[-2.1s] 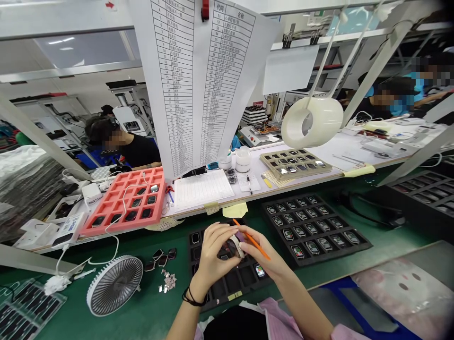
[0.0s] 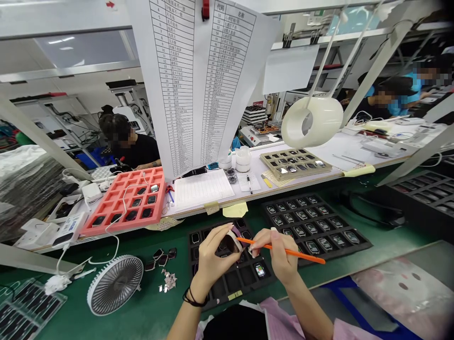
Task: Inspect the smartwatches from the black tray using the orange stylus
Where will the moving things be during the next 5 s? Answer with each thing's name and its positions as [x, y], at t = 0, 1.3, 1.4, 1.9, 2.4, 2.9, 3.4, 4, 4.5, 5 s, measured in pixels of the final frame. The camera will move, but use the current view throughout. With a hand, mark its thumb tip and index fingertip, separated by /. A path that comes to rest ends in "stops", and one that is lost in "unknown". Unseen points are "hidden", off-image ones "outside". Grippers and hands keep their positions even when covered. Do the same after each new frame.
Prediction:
orange stylus: [281, 250] [259, 234] [259, 233] [259, 234] [262, 233] [250, 237] [241, 272] [265, 260] [263, 262] [252, 224]
pink-edged smartwatch: [233, 240] [236, 236] [236, 236] [236, 236] [224, 234] [216, 243] [218, 288] stops
purple smartwatch: [238, 235] [240, 229] [240, 229] [240, 229] [240, 233] [234, 241] [233, 283] stops
purple smartwatch: [260, 270] [260, 270] [260, 270] [260, 270] [260, 270] [260, 270] [260, 270] [260, 269] [257, 268] [244, 223]
left hand: [234, 245]/[235, 228] [243, 245]/[236, 225] [242, 245]/[237, 227] [240, 245]/[233, 228] [229, 242]/[219, 227] [221, 249]/[217, 236] [220, 292]/[223, 283] [226, 284]/[231, 278] [224, 280]/[227, 276] [213, 273]/[216, 262]
right hand: [272, 232]/[250, 248] [241, 233]/[257, 241] [241, 233]/[257, 242] [244, 231]/[256, 241] [244, 231]/[260, 241] [235, 240]/[248, 246] [236, 278]/[241, 282] [262, 263]/[257, 264] [255, 259]/[255, 266] [244, 224]/[239, 216]

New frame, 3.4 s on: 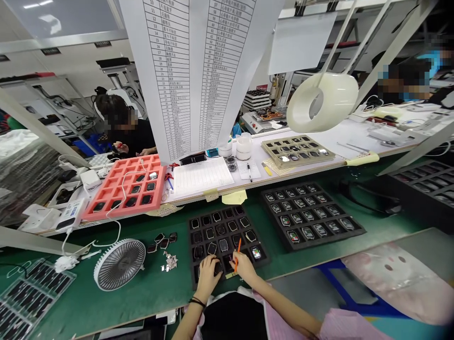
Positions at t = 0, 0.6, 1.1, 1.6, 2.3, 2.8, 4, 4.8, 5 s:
orange stylus: [238, 255] [261, 245] [259, 246] [250, 211] [249, 207] [250, 206] [252, 204] [255, 202] [255, 202]
purple smartwatch: [257, 252] [256, 253] [253, 252] [242, 210] [234, 203] [237, 203] [239, 196] stops
left hand: [218, 272]/[221, 264] [224, 265]/[228, 260] [221, 261]/[225, 258] [211, 255]/[214, 246] [208, 260]/[211, 248] stops
right hand: [233, 260]/[238, 263] [258, 247]/[253, 248] [252, 244]/[251, 250] [242, 211]/[238, 204] [239, 208]/[233, 194] [240, 203]/[234, 195] [240, 207]/[238, 196] [245, 203]/[242, 196] [243, 206]/[241, 197]

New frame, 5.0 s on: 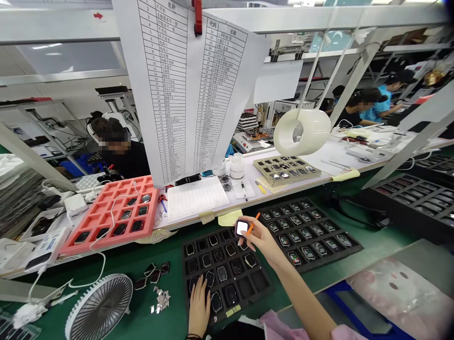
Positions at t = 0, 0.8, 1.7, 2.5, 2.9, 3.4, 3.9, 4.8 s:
orange stylus: [253, 225] [250, 225] [251, 225] [251, 226] [249, 230] [249, 230] [244, 238] [268, 240]
purple smartwatch: [242, 228] [240, 231] [241, 230] [244, 235] [240, 237] [240, 238] [233, 247] [216, 247]
left hand: [207, 293]/[208, 278] [207, 293]/[208, 278] [207, 293]/[209, 278] [217, 257]/[221, 248] [227, 247]/[229, 235] [231, 250]/[229, 233] [238, 256]/[233, 236] [222, 244]/[219, 232]
right hand: [241, 230]/[238, 219] [241, 227]/[236, 222] [243, 226]/[237, 221] [240, 229]/[237, 226] [236, 241]/[233, 228] [239, 235]/[232, 225] [236, 237]/[228, 229] [269, 236]/[251, 242]

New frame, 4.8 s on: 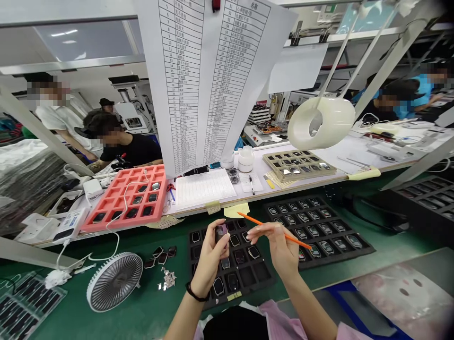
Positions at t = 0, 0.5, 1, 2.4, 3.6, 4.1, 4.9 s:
orange stylus: [275, 230] [270, 242] [269, 242] [284, 233] [272, 258] stops
purple smartwatch: [221, 234] [222, 238] [222, 238] [228, 232] [249, 279] stops
stack of pink-edged smartwatches: hidden hidden hidden hidden [195, 237] [196, 236] [207, 231]
left hand: [228, 232]/[225, 221] [229, 236]/[225, 225] [233, 237]/[225, 223] [233, 235]/[228, 218] [201, 237]/[199, 232] [200, 238]/[199, 233] [210, 236]/[211, 231]
right hand: [276, 227]/[257, 232] [272, 234]/[254, 249] [271, 233]/[254, 247] [286, 224]/[268, 230] [265, 273]/[272, 286] [244, 298]/[252, 316] [241, 283]/[243, 294]

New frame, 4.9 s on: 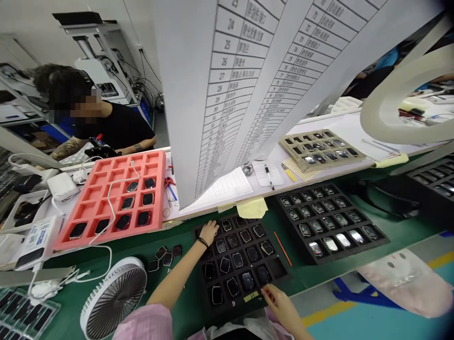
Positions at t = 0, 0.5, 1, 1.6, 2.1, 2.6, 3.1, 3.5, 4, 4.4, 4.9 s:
stack of pink-edged smartwatches: [214, 228] [216, 229] [222, 226] [228, 221] [241, 221] [241, 221] [240, 221] [218, 287] [202, 306] [201, 305] [193, 301]
left hand: [218, 233]/[219, 227] [220, 231]/[218, 225] [225, 227]/[223, 221] [233, 226]/[232, 220] [247, 220]/[246, 214] [253, 212]/[252, 208] [245, 222]/[242, 216] [216, 299]/[215, 269] [179, 300]/[183, 291] [186, 285]/[183, 282] [180, 281]/[180, 270]
right hand: [262, 289]/[265, 299] [262, 281]/[263, 291] [261, 276]/[261, 285] [265, 275]/[264, 282] [273, 278]/[273, 287] unknown

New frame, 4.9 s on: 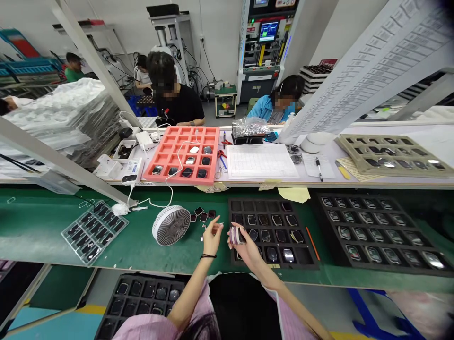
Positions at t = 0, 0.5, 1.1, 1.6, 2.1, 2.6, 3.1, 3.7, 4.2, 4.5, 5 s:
stack of pink-edged smartwatches: [236, 235] [238, 230] [236, 231] [236, 231] [233, 236] [229, 244] [234, 240] [235, 237] [232, 233] stops
left hand: [221, 225]/[220, 219] [231, 221]/[231, 219] [229, 221]/[229, 220] [231, 224]/[230, 222] [225, 224]/[228, 226] [224, 235]/[229, 236] [218, 238]/[216, 235] [218, 229]/[217, 230] [226, 226]/[225, 225] [226, 224]/[223, 225] [223, 227]/[221, 228]
right hand: [240, 227]/[232, 224] [244, 227]/[239, 218] [238, 229]/[236, 218] [237, 231]/[236, 220] [233, 235]/[231, 224] [227, 242]/[223, 231] [237, 231]/[232, 225] [238, 230]/[231, 225] [236, 229]/[231, 220] [235, 233]/[232, 222] [232, 236]/[231, 222]

